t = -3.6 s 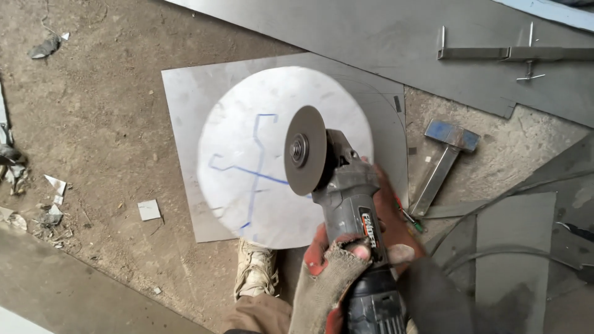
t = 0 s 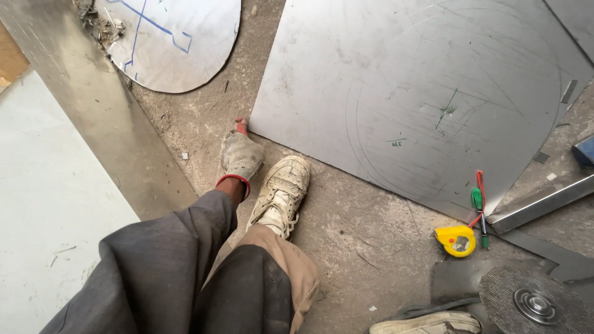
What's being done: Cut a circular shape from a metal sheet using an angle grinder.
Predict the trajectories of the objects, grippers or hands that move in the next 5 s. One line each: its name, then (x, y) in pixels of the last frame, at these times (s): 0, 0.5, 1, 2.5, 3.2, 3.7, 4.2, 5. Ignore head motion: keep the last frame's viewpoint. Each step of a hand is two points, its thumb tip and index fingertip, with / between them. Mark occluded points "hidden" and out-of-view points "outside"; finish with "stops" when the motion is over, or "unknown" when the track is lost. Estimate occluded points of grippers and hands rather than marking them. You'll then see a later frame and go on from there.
angle grinder: hidden hidden outside outside outside outside (543, 286) (536, 271)
rectangular metal sheet with scribed circle: (413, 88) (413, 91) (413, 84) (400, 74) (400, 74) (400, 74) (399, 67) (390, 73)
left hand: (251, 148)/(242, 119) (255, 142)/(250, 136) (292, 143)/(287, 124) outside unknown

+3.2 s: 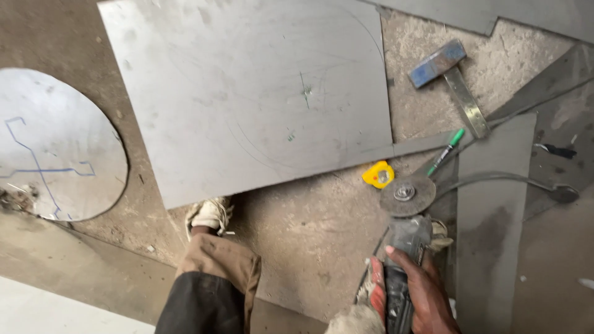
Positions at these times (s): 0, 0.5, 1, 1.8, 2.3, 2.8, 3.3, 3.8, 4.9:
angle grinder: (404, 249) (411, 236) (408, 190) (404, 181) (405, 181) (409, 177) (414, 170) (416, 162) (425, 141)
right hand: (369, 245)/(376, 232) (391, 226)/(403, 210) (396, 182)/(419, 172) (393, 176)/(417, 166) (393, 173)/(426, 165) (395, 167)/(429, 159) (397, 162)/(430, 153) (401, 155)/(433, 143) (409, 138)/(447, 117)

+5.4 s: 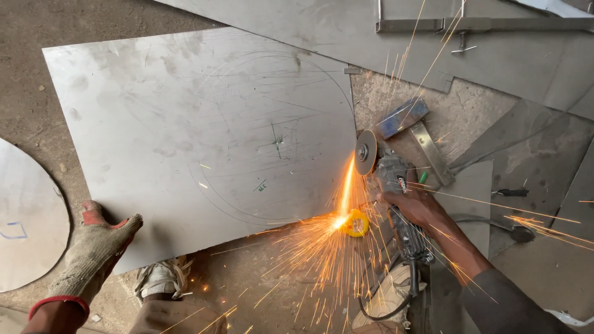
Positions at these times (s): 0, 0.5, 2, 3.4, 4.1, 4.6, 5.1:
angle grinder: (394, 192) (396, 184) (402, 172) (400, 163) (375, 221) (364, 232) (374, 216)
rectangular metal sheet with scribed circle: (212, 145) (213, 142) (207, 139) (203, 139) (198, 135) (199, 140) (198, 141)
left hand: (135, 217)/(109, 218) (137, 222)/(102, 218) (241, 227)/(213, 200) (236, 221)/(209, 196) (235, 221)/(209, 195) (227, 215)/(211, 195) (226, 214)/(209, 194)
right hand: (379, 195)/(413, 167) (381, 187)/(413, 161) (386, 179)/(416, 141) (384, 170)/(414, 134) (358, 218)/(368, 205) (349, 222)/(364, 208) (359, 207)/(380, 186)

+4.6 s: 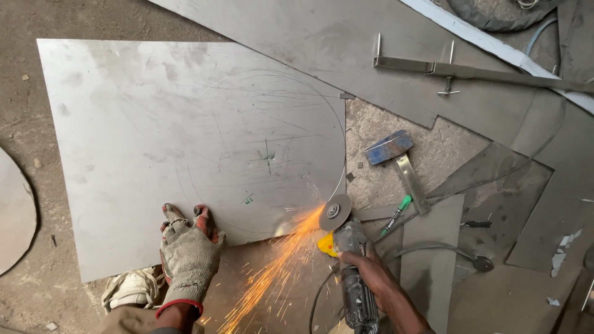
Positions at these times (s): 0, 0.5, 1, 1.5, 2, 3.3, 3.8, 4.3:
angle grinder: (353, 260) (363, 245) (374, 226) (379, 211) (377, 235) (372, 229) (381, 212) (373, 267)
left hand: (219, 231)/(203, 208) (217, 231)/(202, 207) (214, 228)/(199, 208) (218, 229)/(200, 209) (217, 232)/(200, 208) (217, 227)/(201, 207) (214, 231)/(200, 211) (182, 240)/(188, 241)
right hand: (340, 250)/(353, 235) (350, 236)/(369, 216) (357, 223)/(392, 202) (363, 211)/(396, 184) (357, 229)/(391, 199) (358, 227)/(376, 216) (364, 215)/(396, 186) (365, 249)/(391, 229)

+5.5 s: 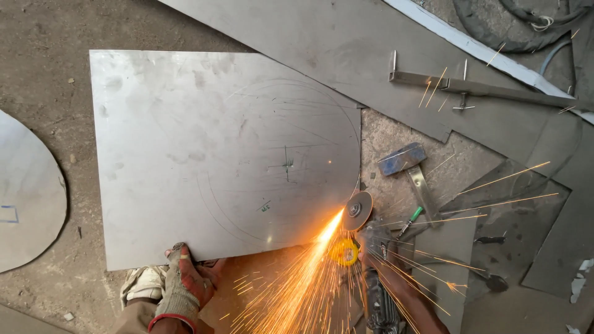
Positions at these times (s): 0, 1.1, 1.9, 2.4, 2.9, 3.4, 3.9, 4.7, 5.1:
angle grinder: (374, 260) (395, 219) (370, 269) (380, 249) (391, 227) (394, 227) (393, 224) (369, 281) (369, 271)
left hand: (189, 240)/(193, 244) (179, 242)/(189, 240) (187, 238)/(204, 247) (189, 238)/(199, 241) (182, 242)/(206, 248) (181, 242)/(215, 249) (180, 247)/(218, 252) (183, 241)/(214, 250) (185, 242)/(207, 248)
right hand: (364, 249)/(374, 235) (380, 224)/(406, 201) (355, 262)/(380, 243) (367, 245)/(379, 226) (375, 229)/(377, 218) (374, 226)/(407, 202) (379, 233)/(413, 199) (357, 264)/(375, 252) (356, 264)/(367, 253)

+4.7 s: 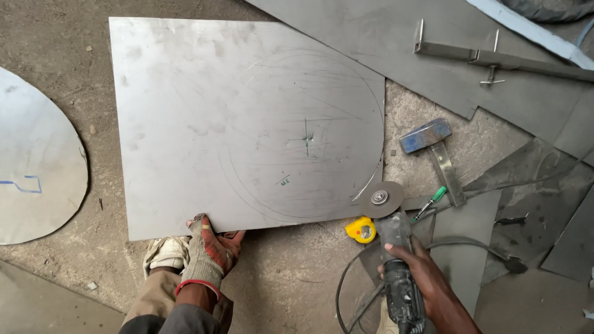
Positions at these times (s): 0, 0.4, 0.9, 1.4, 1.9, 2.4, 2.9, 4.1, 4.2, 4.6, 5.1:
angle grinder: (396, 252) (396, 243) (405, 225) (417, 221) (404, 246) (387, 300) (367, 297) (371, 279) stops
rectangular metal sheet with scribed circle: (248, 125) (246, 127) (245, 126) (247, 121) (243, 125) (254, 128) (256, 134) stops
left hand: (203, 215)/(233, 226) (206, 216)/(226, 224) (205, 214)/(218, 220) (203, 212)/(211, 218) (241, 217)/(244, 213) (242, 222)/(243, 223) (247, 237)/(232, 228) (247, 237)/(235, 224) (249, 236)/(238, 223) (248, 236)/(236, 228) (249, 235)/(239, 223)
right hand: (384, 235)/(401, 225) (384, 235)/(393, 226) (392, 219)/(424, 204) (404, 221)/(431, 204) (397, 240)/(404, 225) (386, 296)/(390, 272) (367, 289)/(379, 275) (371, 269)/(370, 254) stops

